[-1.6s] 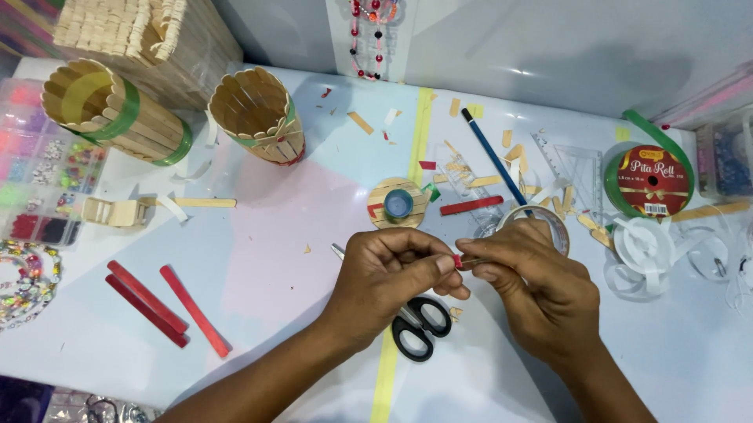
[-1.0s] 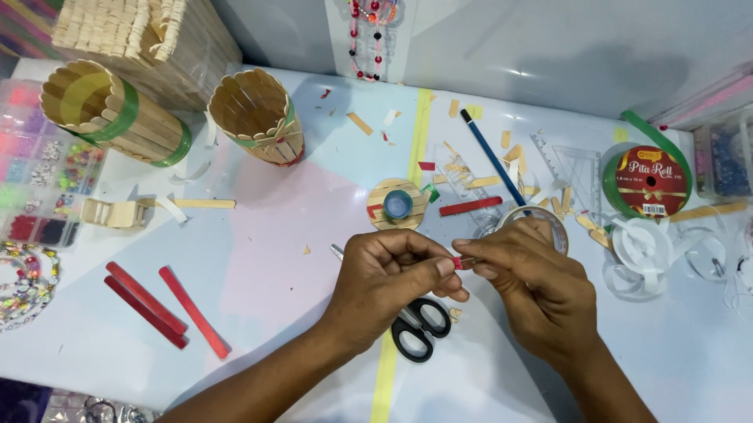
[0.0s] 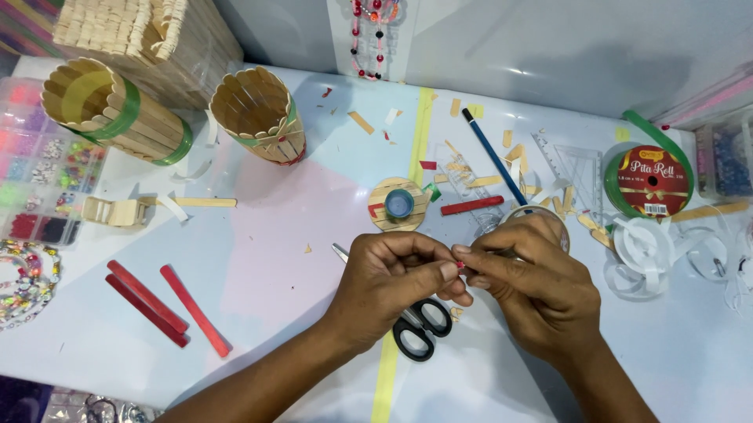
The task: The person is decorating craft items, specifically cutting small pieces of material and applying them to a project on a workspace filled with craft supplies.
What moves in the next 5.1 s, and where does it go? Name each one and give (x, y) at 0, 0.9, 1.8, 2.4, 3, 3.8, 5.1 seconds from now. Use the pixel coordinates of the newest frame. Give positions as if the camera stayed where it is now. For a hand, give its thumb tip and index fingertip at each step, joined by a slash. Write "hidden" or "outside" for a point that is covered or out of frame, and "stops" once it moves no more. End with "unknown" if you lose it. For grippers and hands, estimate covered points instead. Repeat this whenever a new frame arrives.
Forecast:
yellow and clear utility knife: (473, 270) (473, 270) (478, 268) (476, 267) (511, 257) (506, 265) (484, 266)
right hand: (472, 271)/(461, 250) (479, 273)/(464, 250) (483, 266)/(481, 258) (481, 265)/(479, 260) (479, 268)/(482, 267) (479, 272)/(479, 271) (489, 261)/(484, 263)

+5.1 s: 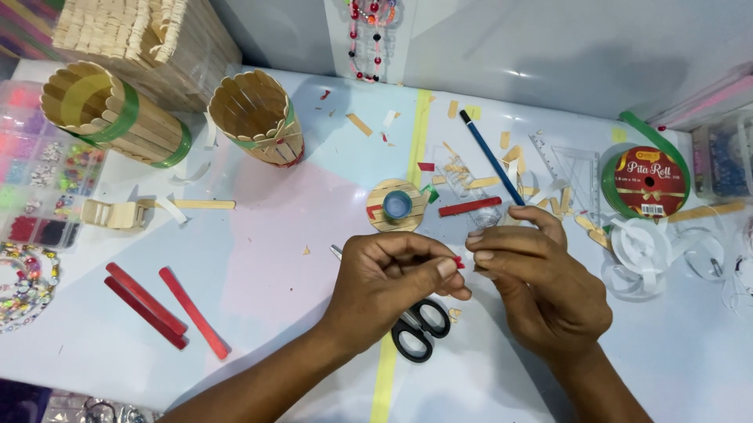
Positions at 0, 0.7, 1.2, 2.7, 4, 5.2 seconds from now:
small red ribbon piece: (459, 263) (464, 270) (465, 270) (465, 272) (454, 246) (460, 259)
yellow and clear utility knife: (481, 267) (509, 258) (509, 260) (482, 268) (500, 316) (510, 309)
left hand: (452, 267)/(455, 263) (457, 274)/(464, 272) (460, 275)/(465, 275) (459, 276)/(462, 274) (450, 253)/(451, 247) (458, 263)/(459, 264)
right hand: (486, 262)/(480, 264) (483, 264)/(479, 268) (485, 264)/(477, 268) (485, 265)/(482, 265) (484, 260)/(469, 248) (470, 266)/(463, 262)

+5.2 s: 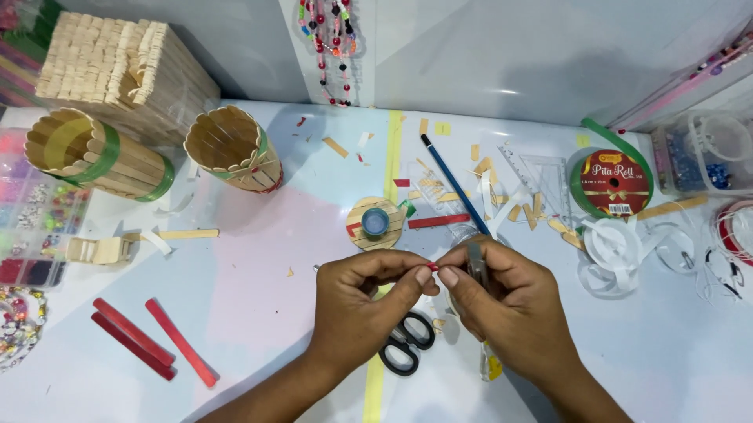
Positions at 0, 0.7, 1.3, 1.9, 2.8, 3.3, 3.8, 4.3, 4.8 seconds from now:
yellow and clear utility knife: (484, 313) (492, 327) (494, 317) (487, 311) (486, 315) (485, 312) (486, 312) (486, 313) (478, 329)
right hand: (444, 274)/(437, 271) (448, 268)/(447, 274) (447, 270)/(445, 266) (443, 268)/(442, 272) (445, 263)/(438, 269) (441, 268)/(439, 268) (443, 267)/(439, 266) (448, 263)/(438, 264) (453, 276)/(440, 239)

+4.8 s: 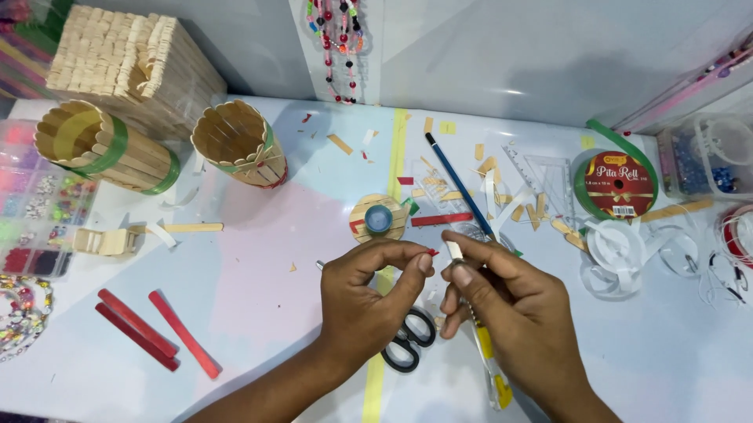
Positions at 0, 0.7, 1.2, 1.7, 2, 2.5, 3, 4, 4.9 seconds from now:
small red ribbon piece: (432, 253) (439, 262) (449, 270) (451, 272) (449, 264) (440, 267) (436, 272) (436, 267) (406, 237)
yellow and clear utility knife: (480, 327) (490, 316) (494, 332) (495, 329) (496, 311) (491, 309) (486, 309) (487, 307) (539, 287)
left hand: (425, 256)/(427, 259) (435, 266)/(434, 269) (438, 276)/(436, 270) (435, 274)/(441, 265) (438, 270)/(442, 263) (432, 265)/(432, 277) (429, 269)/(431, 278) (430, 265)/(431, 275) (397, 238)/(400, 241)
right hand: (456, 273)/(443, 236) (451, 270)/(445, 260) (460, 260)/(454, 285) (458, 262)/(457, 284) (464, 258)/(461, 282) (450, 264)/(452, 282) (443, 270)/(443, 285) (442, 271)/(440, 281) (522, 229)/(505, 197)

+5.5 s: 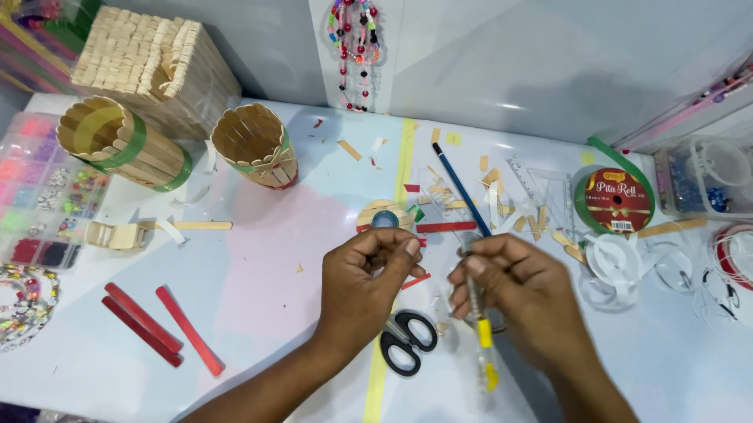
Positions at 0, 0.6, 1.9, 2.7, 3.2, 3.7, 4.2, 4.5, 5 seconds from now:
small red ribbon piece: (422, 243) (432, 255) (436, 257) (439, 258) (442, 258) (436, 254) stops
yellow and clear utility knife: (480, 317) (462, 338) (457, 348) (459, 349) (465, 355) (459, 341) stops
left hand: (413, 245)/(417, 247) (423, 254)/(425, 256) (427, 263)/(427, 264) (433, 265)/(431, 263) (436, 264)/(431, 262) (428, 258)/(428, 261) stops
right hand: (469, 265)/(461, 260) (454, 274)/(440, 266) (443, 278)/(447, 276) (444, 278)/(446, 277) (446, 280)/(445, 279) (450, 270)/(442, 265) stops

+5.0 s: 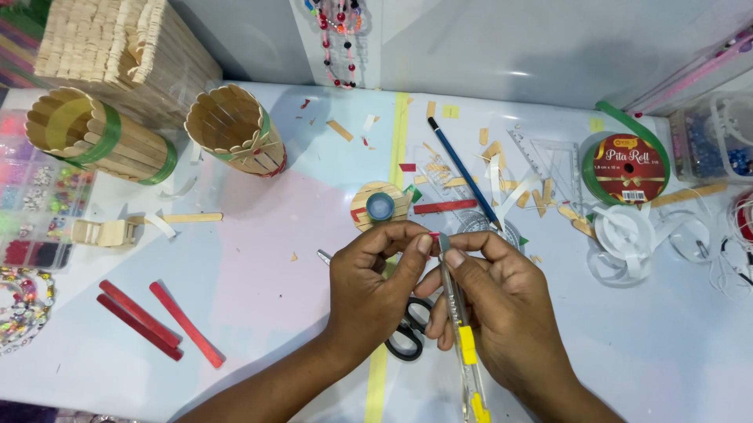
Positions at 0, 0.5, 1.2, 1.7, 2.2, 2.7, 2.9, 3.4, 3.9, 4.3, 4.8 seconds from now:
small red ribbon piece: (434, 237) (427, 232) (438, 242) (437, 245) (435, 245) (432, 239) (428, 237) (417, 227) (416, 226) (422, 234) (431, 242)
yellow and clear utility knife: (462, 329) (461, 318) (470, 305) (477, 306) (476, 306) (478, 305) (479, 304) (463, 280) (461, 234) (454, 246) (451, 251)
left hand: (425, 242)/(427, 243) (417, 235)/(424, 235) (432, 245)/(434, 249) (431, 250)/(435, 253) (427, 248)/(431, 253) (424, 243)/(426, 250) (421, 241)/(422, 246) (410, 233)/(417, 231) (409, 232)/(416, 232) (414, 237)/(423, 239) (421, 247)/(431, 250)
right hand: (448, 255)/(442, 249) (452, 251)/(444, 251) (444, 246)/(444, 255) (448, 245)/(447, 251) (444, 245)/(446, 254) (447, 244)/(447, 255) (448, 245)/(448, 251) (435, 253)/(433, 254) (464, 234)/(427, 224) (453, 261)/(453, 212) (446, 263)/(445, 243)

